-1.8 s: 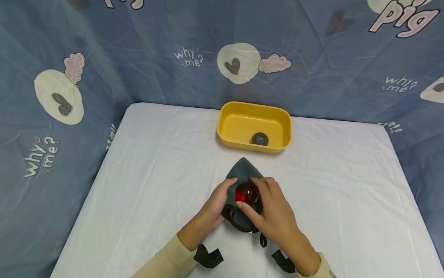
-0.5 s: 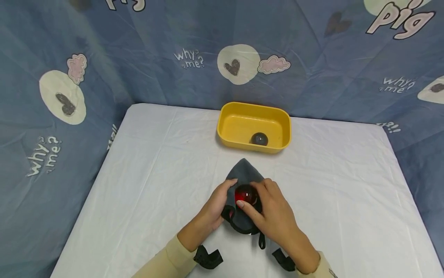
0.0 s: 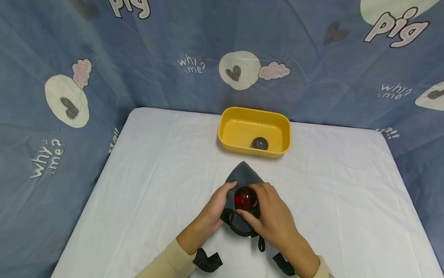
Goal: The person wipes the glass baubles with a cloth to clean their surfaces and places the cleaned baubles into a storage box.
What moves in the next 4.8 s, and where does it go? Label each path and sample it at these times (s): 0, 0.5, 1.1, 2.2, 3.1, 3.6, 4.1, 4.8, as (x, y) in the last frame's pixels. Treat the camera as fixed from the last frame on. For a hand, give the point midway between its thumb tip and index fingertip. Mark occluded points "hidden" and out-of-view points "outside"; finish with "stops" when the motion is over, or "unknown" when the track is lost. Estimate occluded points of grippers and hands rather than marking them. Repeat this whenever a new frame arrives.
red glass bauble: (245, 198) (246, 200) (244, 197) (246, 194) (250, 132) (245, 134) (243, 141) (244, 142)
dark gray cleaning cloth: (239, 192) (240, 194) (238, 191) (237, 191) (225, 196) stops
left hand: (235, 184) (236, 185) (234, 182) (225, 177) (206, 180) stops
right hand: (237, 200) (237, 200) (235, 197) (243, 187) (243, 130) (236, 134) (233, 143) (234, 145)

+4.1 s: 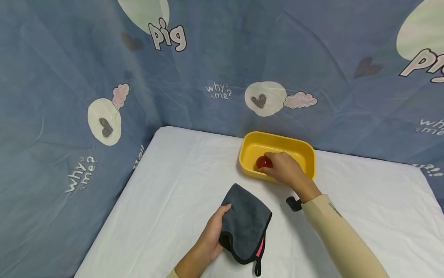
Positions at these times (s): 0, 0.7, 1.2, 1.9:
dark gray cleaning cloth: (246, 221) (245, 220) (230, 213) (201, 210)
left hand: (226, 202) (226, 200) (209, 195) (182, 195)
right hand: (255, 166) (255, 167) (268, 163) (301, 189)

